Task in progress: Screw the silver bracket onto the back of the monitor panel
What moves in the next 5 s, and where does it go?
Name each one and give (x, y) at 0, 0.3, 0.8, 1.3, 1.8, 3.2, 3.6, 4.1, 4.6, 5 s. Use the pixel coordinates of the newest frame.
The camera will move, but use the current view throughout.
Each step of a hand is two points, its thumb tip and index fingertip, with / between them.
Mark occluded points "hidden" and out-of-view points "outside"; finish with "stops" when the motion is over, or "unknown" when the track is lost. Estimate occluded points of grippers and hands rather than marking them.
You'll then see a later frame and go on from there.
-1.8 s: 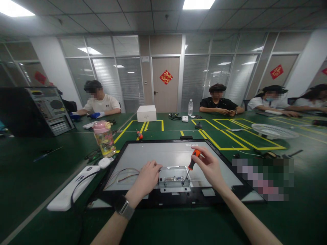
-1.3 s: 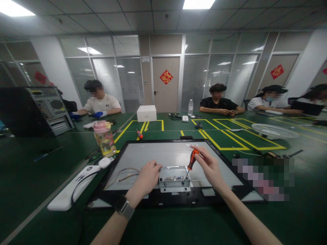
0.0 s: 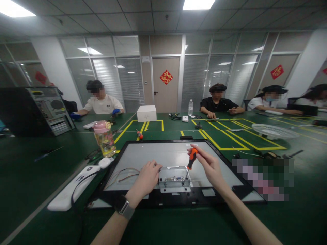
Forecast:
right hand: (196, 154)/(191, 147) (196, 154)/(190, 148) (194, 155)/(190, 148) (195, 155)/(190, 150) (197, 154)/(191, 150) (190, 150)/(184, 146) (192, 150)/(186, 148) (194, 150)/(187, 145) (192, 152)/(188, 149) (191, 152)/(188, 148)

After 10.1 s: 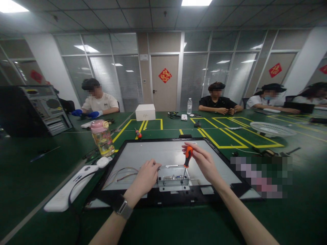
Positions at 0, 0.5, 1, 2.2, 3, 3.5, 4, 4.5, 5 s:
orange and black screwdriver: (186, 162) (186, 162) (187, 163) (189, 162) (180, 162) (178, 163) (172, 167) (166, 166) (171, 165)
right hand: (192, 150)/(185, 145) (190, 151)/(185, 146) (192, 150)/(186, 146) (189, 153)/(186, 146) (185, 152)/(186, 148) (182, 154)/(184, 150) (177, 161)/(172, 152) (165, 160)/(161, 152) (172, 157)/(171, 150)

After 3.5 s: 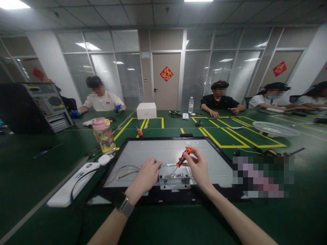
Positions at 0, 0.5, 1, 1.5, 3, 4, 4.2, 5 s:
orange and black screwdriver: (180, 162) (174, 166) (168, 164) (172, 164) stops
right hand: (184, 152)/(185, 149) (179, 160)/(174, 151) (166, 159)/(163, 151) (174, 155)/(173, 148) (178, 154)/(173, 149) (179, 154)/(173, 147) (177, 156)/(173, 150) (177, 156)/(174, 152)

